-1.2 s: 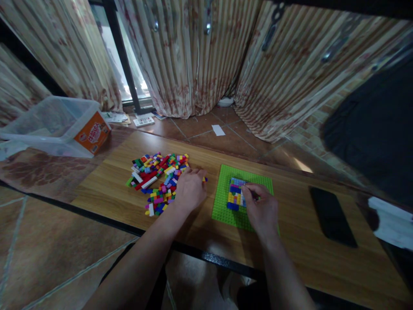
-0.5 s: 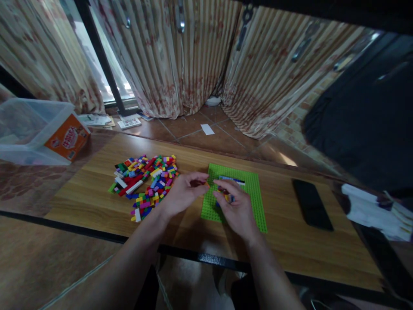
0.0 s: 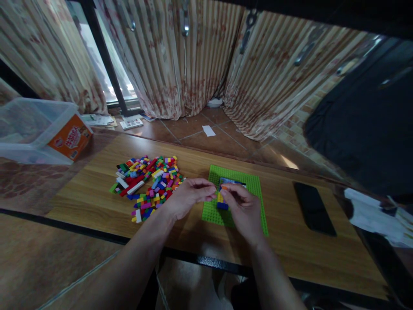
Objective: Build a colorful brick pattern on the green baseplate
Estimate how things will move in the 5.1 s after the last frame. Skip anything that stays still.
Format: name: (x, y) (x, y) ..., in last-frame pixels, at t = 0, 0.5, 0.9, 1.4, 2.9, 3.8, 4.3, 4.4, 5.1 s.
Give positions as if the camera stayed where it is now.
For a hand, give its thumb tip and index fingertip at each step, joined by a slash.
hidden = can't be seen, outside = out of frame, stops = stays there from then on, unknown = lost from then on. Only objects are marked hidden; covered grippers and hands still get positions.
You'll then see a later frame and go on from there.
small orange brick: (221, 187) (243, 188) (233, 190) hidden hidden hidden hidden hidden (238, 192)
small yellow brick: hidden hidden hidden hidden hidden (216, 193) (222, 195) (235, 188) (236, 200)
left hand: (217, 192)/(215, 191) (217, 194)/(215, 199) (217, 194)/(216, 200) (214, 200)/(221, 199) (214, 203)/(223, 197) (216, 195)/(219, 190) (221, 194)/(221, 189) (219, 194)/(221, 193) (222, 201)/(225, 201)
right hand: (223, 191)/(221, 189) (239, 190)/(238, 188) (233, 191)/(228, 188) (222, 192)/(219, 191) (226, 190)/(223, 190) (232, 190)/(227, 187) (229, 195)/(223, 194) (238, 190)/(234, 190) (239, 201)/(237, 201)

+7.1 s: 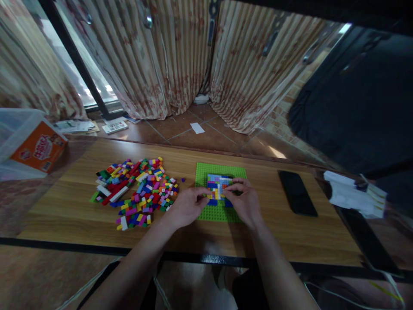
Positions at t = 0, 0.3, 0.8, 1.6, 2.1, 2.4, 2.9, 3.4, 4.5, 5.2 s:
small purple brick: (183, 180) (183, 180) (183, 180) (185, 178) (214, 185) (215, 186) (211, 186) stops
left hand: (208, 200)/(213, 197) (208, 199)/(213, 196) (202, 192)/(207, 191) (185, 180)/(190, 171) (218, 194)/(217, 183) (219, 196)/(218, 184) (212, 190)/(212, 187) (212, 193)/(212, 189) stops
right hand: (223, 190)/(224, 191) (229, 186)/(228, 187) (222, 185)/(219, 182) (234, 180)/(230, 177) (215, 196)/(211, 193) (214, 198)/(211, 200) (234, 195)/(230, 197) (230, 223)/(227, 219) (227, 196)/(226, 196) (233, 189)/(236, 185)

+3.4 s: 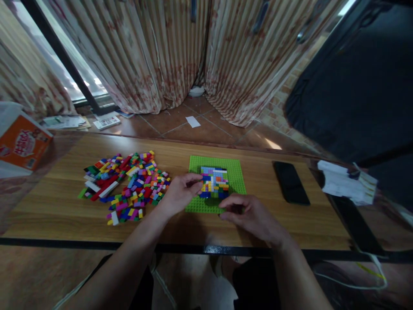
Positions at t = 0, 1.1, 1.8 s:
right hand: (222, 214)/(220, 210) (221, 188)/(219, 188) (226, 181)/(229, 177)

